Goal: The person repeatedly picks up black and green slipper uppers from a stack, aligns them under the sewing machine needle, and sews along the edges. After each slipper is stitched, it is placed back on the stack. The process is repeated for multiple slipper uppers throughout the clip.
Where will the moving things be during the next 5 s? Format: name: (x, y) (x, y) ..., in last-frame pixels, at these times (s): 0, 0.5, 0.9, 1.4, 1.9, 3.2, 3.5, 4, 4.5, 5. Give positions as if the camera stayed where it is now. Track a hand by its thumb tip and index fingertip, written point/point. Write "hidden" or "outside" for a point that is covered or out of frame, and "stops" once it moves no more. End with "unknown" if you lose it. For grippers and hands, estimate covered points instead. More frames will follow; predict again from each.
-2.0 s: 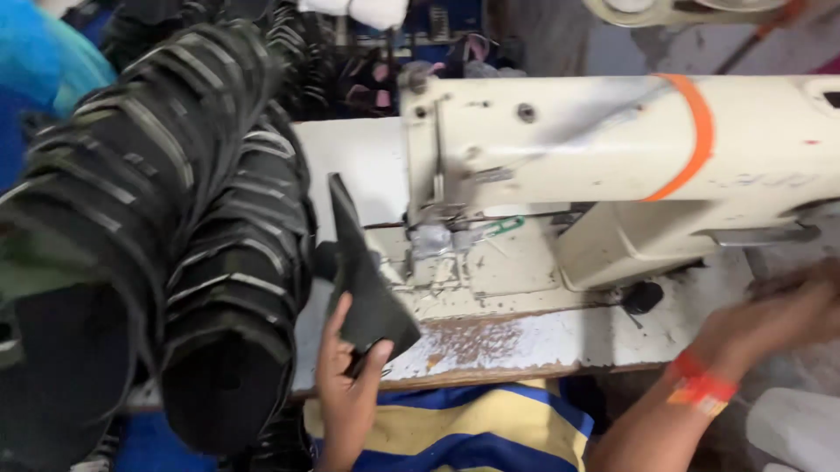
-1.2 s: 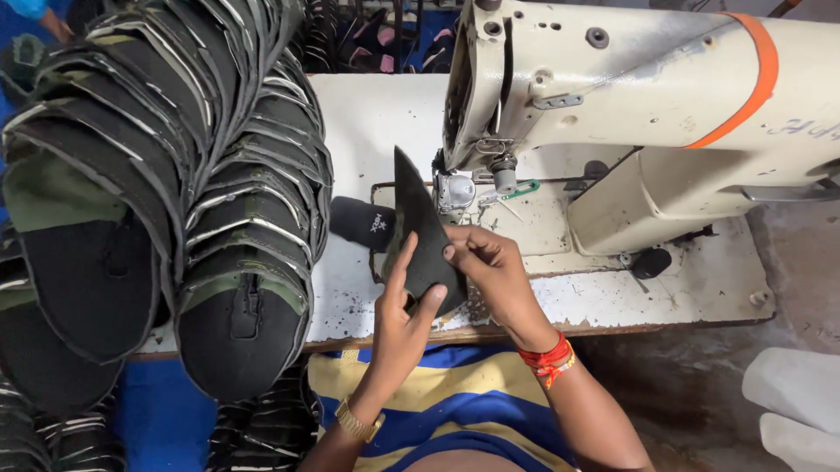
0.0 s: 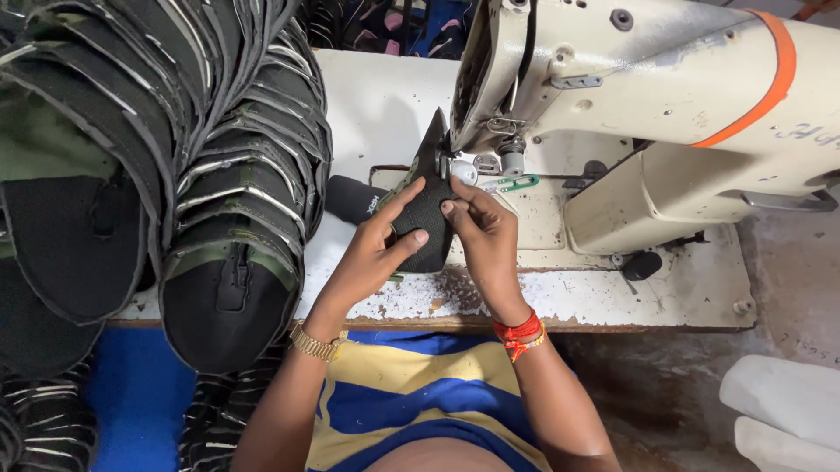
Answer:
black and green slipper upper: (425, 205) (424, 204) (419, 203) (425, 210) (406, 226) (413, 231) (412, 224) (437, 152) (424, 170) (424, 170)
left hand: (425, 236)/(422, 182) (421, 227)/(419, 175) (425, 245)/(418, 177) (420, 229)/(421, 171) (422, 179)/(413, 122) (412, 191)/(393, 166) (411, 171)/(386, 147) (452, 141)/(458, 85) (200, 320)/(188, 318) (223, 218)/(244, 194)
right hand: (448, 206)/(451, 181) (446, 197)/(447, 181) (451, 218)/(459, 198) (446, 236)/(450, 206) (402, 289)/(400, 285) (443, 222)/(449, 204) (443, 216)/(459, 200) (430, 263)/(433, 241) (404, 314)/(403, 293) (440, 312)/(440, 297)

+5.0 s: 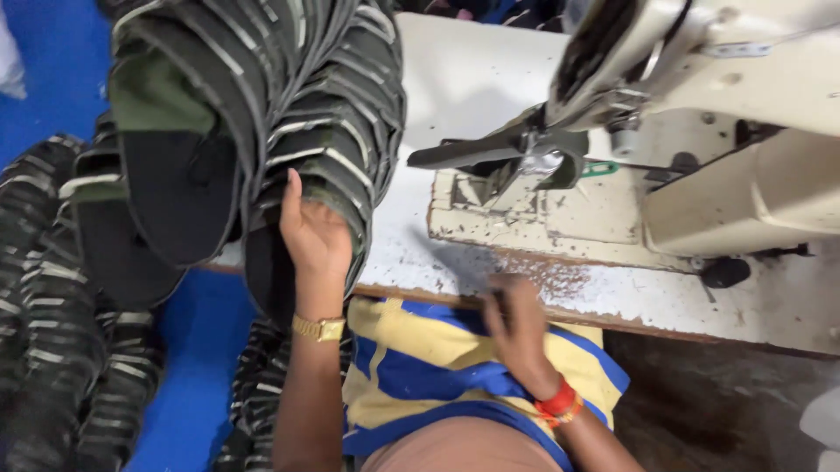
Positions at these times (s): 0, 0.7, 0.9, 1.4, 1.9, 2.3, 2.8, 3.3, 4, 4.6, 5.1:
black and green slipper upper: (282, 262) (425, 288) (453, 260) (448, 225) (411, 332) (407, 333) (360, 327) (347, 222) (314, 235) stops
black and green slipper upper: (173, 157) (173, 157) (173, 157) (173, 157) (173, 157) (173, 157) (173, 157) (173, 157) (173, 157) (171, 170) (128, 159)
left hand: (291, 175)/(312, 154) (404, 383)/(412, 335) (377, 341)/(351, 310) (476, 291)/(452, 235) (425, 300)/(430, 274) (449, 324)/(445, 287) (483, 382)/(459, 315) (328, 345)/(304, 277) (297, 163)/(232, 118) (289, 180)/(247, 120) (233, 147)/(220, 87)
right hand: (491, 299)/(493, 283) (507, 311)/(463, 293) (479, 301)/(466, 291) (486, 272)/(480, 259) (487, 328)/(499, 330) (482, 338)/(505, 344) (473, 332)/(481, 328) (470, 269)/(467, 254) (467, 295)/(467, 260) (446, 300)/(443, 269) (429, 308)/(417, 279)

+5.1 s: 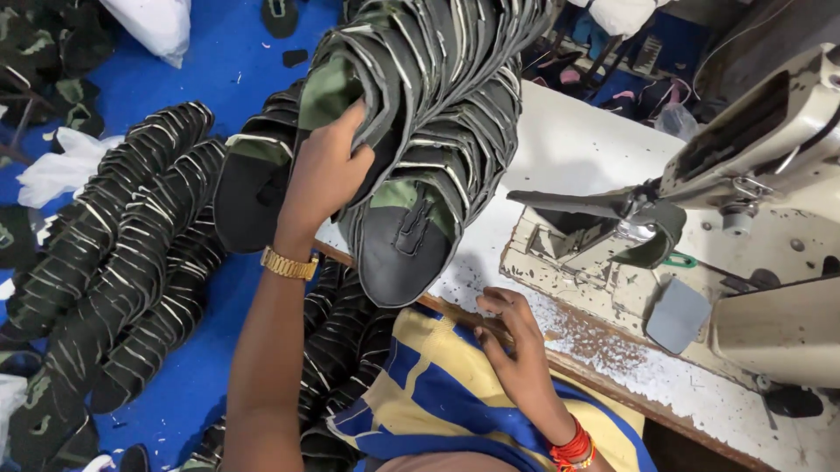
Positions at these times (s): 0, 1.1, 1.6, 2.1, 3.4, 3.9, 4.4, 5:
black and green slipper upper: (331, 131) (325, 124) (417, 194) (490, 250) (575, 233) (599, 224) (589, 248) (590, 264)
left hand: (362, 146)/(367, 97) (336, 73)/(352, 79) unknown
right hand: (482, 333)/(479, 302) (407, 272)/(439, 221) (629, 341)/(637, 313) (596, 424)/(619, 355) (603, 293)/(594, 280) (616, 267)/(617, 252) (647, 267)/(633, 262) (699, 203)/(695, 197)

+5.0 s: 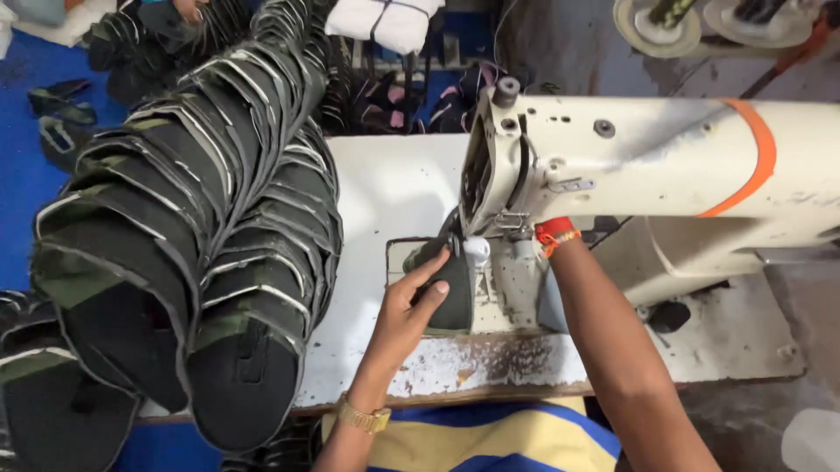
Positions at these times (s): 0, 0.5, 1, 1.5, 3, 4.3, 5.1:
black and green slipper upper: (442, 278) (436, 268) (411, 280) (407, 291) (437, 255) stops
black and green slipper upper: (112, 321) (112, 321) (112, 321) (112, 321) (79, 236) (404, 304) (428, 242)
left hand: (445, 275)/(445, 243) (440, 270)/(440, 222) (424, 211)/(413, 182) (386, 244)/(377, 216) (57, 177)/(86, 159) (436, 381)/(419, 336) (442, 274)/(428, 229)
right hand: (529, 164)/(525, 160) (438, 327)/(432, 302) (425, 319)/(418, 294) (443, 277)/(432, 280) (450, 339)/(450, 333) (480, 353)/(457, 322) (456, 252)/(453, 242)

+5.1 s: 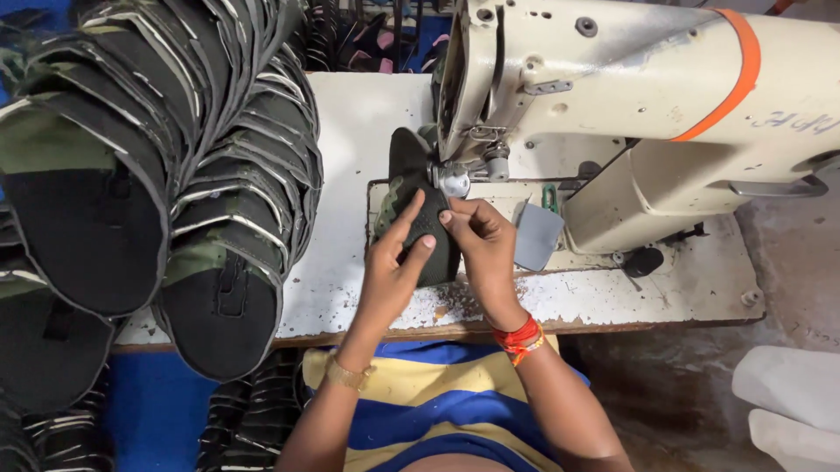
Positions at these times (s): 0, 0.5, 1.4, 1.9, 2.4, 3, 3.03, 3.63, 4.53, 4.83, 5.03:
black and green slipper upper: (417, 210) (417, 208) (414, 218) (402, 239) (396, 210) (402, 234) (401, 233) (409, 192) (386, 196) stops
black and green slipper upper: (81, 210) (81, 210) (81, 210) (81, 210) (81, 210) (81, 210) (81, 210) (81, 210) outside (298, 317) (362, 288)
left hand: (430, 238)/(417, 192) (421, 228)/(424, 191) (421, 239)/(417, 191) (411, 195)/(411, 157) (382, 153)/(383, 143) (397, 199)/(385, 185) (398, 197)/(385, 183) (433, 142)/(411, 117) outside (272, 456)/(293, 438) (333, 400)/(312, 370)
right hand: (445, 217)/(442, 207) (458, 218)/(457, 204) (499, 203)/(489, 211) (414, 306)/(407, 296) (416, 249)/(418, 260) (426, 234)/(427, 248) (426, 234)/(426, 247) (426, 272)/(424, 275) (420, 307)/(416, 306) (393, 329)/(348, 314) (410, 330)/(390, 320)

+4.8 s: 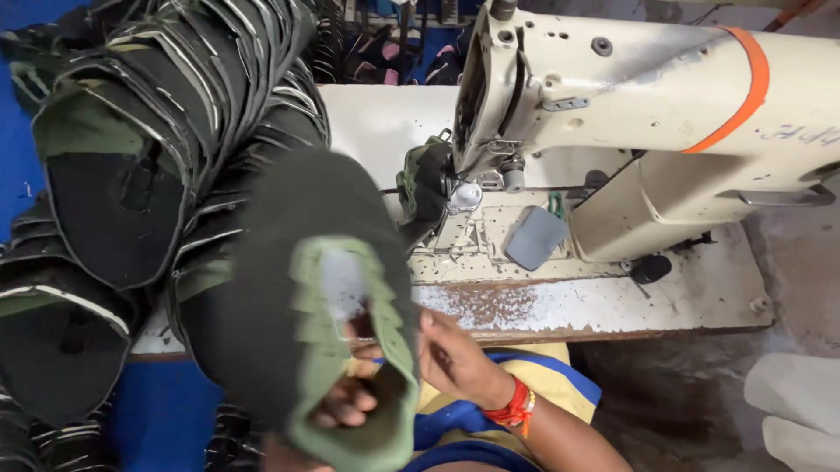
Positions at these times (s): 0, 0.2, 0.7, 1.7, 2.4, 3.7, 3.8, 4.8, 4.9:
black and green slipper upper: (427, 186) (427, 186) (427, 186) (460, 151) hidden hidden hidden hidden hidden
black and green slipper upper: (328, 308) (391, 282) (420, 229) (437, 230) (434, 233) (417, 179) (415, 187) (426, 201) (426, 201)
left hand: (302, 443)/(321, 427) (355, 393)/(334, 363) (461, 278)/(434, 227) (437, 245)/(443, 213) (442, 257)/(442, 202) (370, 172)/(363, 142) (416, 209)/(398, 176) (102, 89)/(92, 101) (71, 56)/(104, 60)
right hand: (421, 321)/(376, 307) (436, 324)/(415, 314) (464, 233)/(457, 238) (524, 143)/(513, 135) (433, 312)/(427, 298) (435, 232)/(427, 230) (437, 230)/(434, 244) (447, 293)/(448, 296) (444, 295)/(448, 300)

